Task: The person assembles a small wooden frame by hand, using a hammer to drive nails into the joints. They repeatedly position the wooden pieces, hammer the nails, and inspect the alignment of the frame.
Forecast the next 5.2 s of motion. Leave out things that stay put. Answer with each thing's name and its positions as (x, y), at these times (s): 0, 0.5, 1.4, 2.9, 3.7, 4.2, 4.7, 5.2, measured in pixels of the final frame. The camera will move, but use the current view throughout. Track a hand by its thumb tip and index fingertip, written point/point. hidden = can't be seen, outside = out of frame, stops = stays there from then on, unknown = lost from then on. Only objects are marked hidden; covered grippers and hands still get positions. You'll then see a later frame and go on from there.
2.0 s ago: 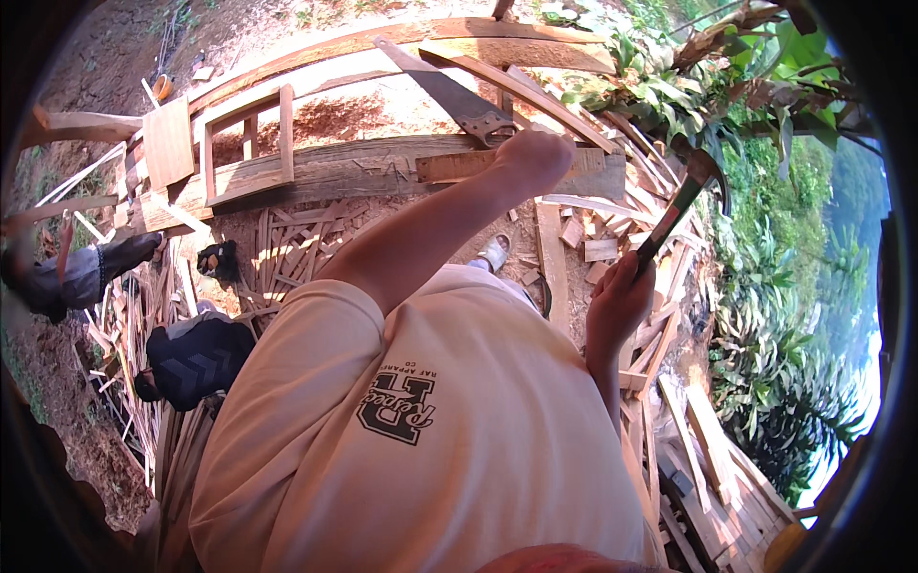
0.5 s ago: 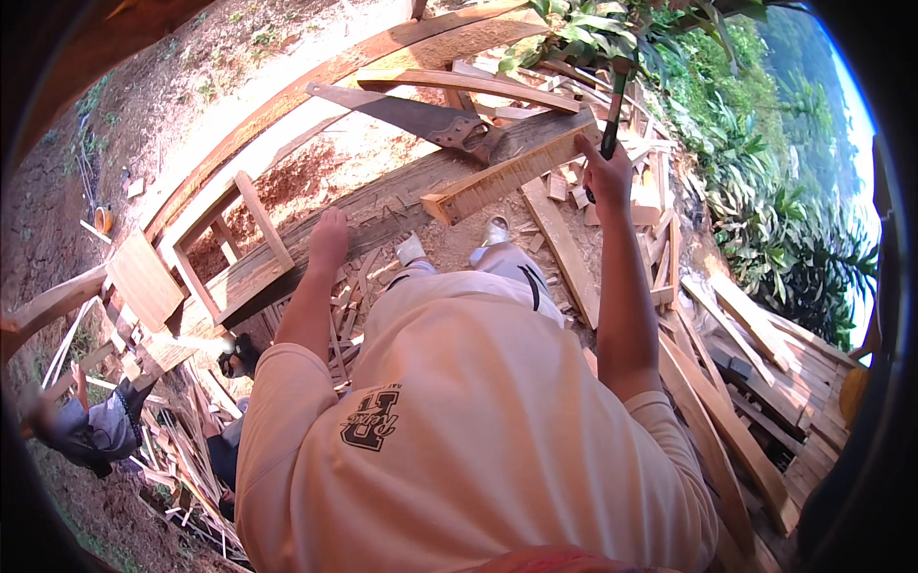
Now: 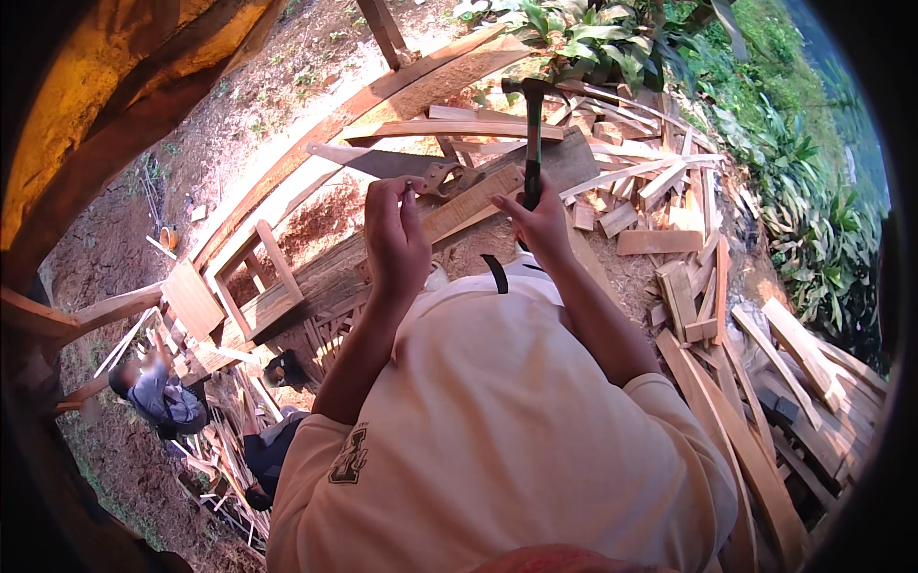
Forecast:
green-handled claw hammer: (534, 136) (489, 150) (484, 157) (542, 177) stops
small wooden frame being nailed: (462, 209) (451, 223) (442, 225) (463, 256) (471, 261) (464, 239) (437, 212) (441, 194)
left hand: (400, 193)/(405, 184) (436, 187)/(437, 180) (453, 188)/(458, 181) (374, 306)/(379, 298) (366, 284)/(375, 280) (361, 248)/(368, 244) (321, 228)/(324, 223) (324, 191)/(335, 188)
right hand: (495, 199)/(512, 184) (489, 216)/(504, 188) (506, 212)/(511, 190) (518, 208)/(517, 226) (516, 235)/(516, 235) (534, 207)/(533, 201) (497, 187)/(497, 180) (501, 202)/(514, 197)

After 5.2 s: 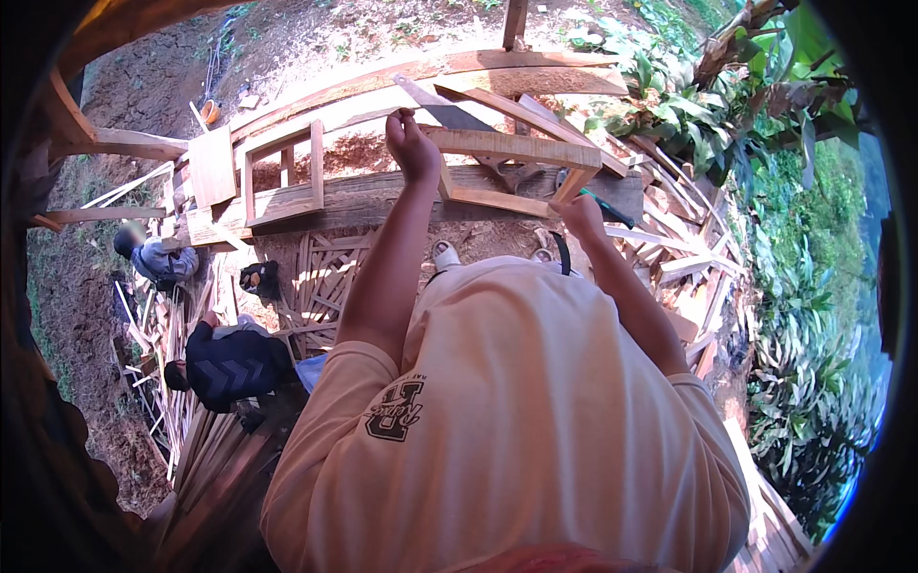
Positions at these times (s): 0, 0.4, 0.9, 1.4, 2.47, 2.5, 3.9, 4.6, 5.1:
green-handled claw hammer: (600, 203) (600, 203) (600, 203) (600, 203) (600, 203) (600, 203) (575, 200) (648, 210) (631, 214)
small wooden frame being nailed: (502, 169) (498, 207) (507, 222) (498, 206) (511, 187) (513, 187) (500, 188) stops
left hand: (404, 111)/(415, 114) (395, 150)/(405, 151) (396, 161)/(403, 158) (395, 144)/(403, 145) (567, 177)/(575, 173) (566, 175)/(573, 171) (572, 187)/(572, 179) (582, 183)/(580, 176) (583, 184)/(580, 178)
right hand: (547, 205)/(560, 207) (468, 218)/(462, 189) (472, 219)/(460, 191) (470, 227)/(472, 201) (551, 209)/(563, 182) (550, 208)/(563, 182) (589, 221)/(594, 212) (642, 256)/(638, 245) (642, 279)/(647, 255)

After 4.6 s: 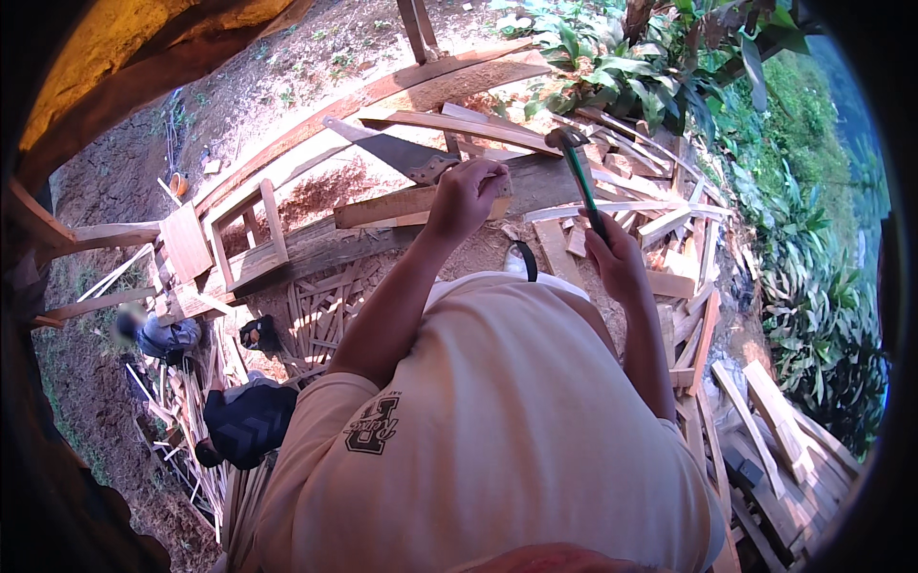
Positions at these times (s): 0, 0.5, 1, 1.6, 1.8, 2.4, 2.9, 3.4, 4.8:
green-handled claw hammer: (582, 183) (551, 196) (559, 193) (549, 203) (572, 180) (565, 186) (568, 195) (584, 211) (544, 205)
left hand: (504, 178)/(501, 171) (506, 178)/(502, 172) (504, 176)/(499, 171) (505, 178)/(500, 173) (504, 179)/(499, 174) (503, 179)/(498, 174) (505, 179)/(500, 173) (494, 196)/(499, 167) (467, 191)/(462, 185)
right hand: (588, 233)/(582, 221) (582, 258)/(582, 232) (587, 256)/(589, 225) (581, 262)/(582, 234) (589, 260)/(593, 229) (587, 261)/(592, 230) (581, 262)/(589, 236) (586, 279)/(590, 262) (565, 265)/(577, 269)

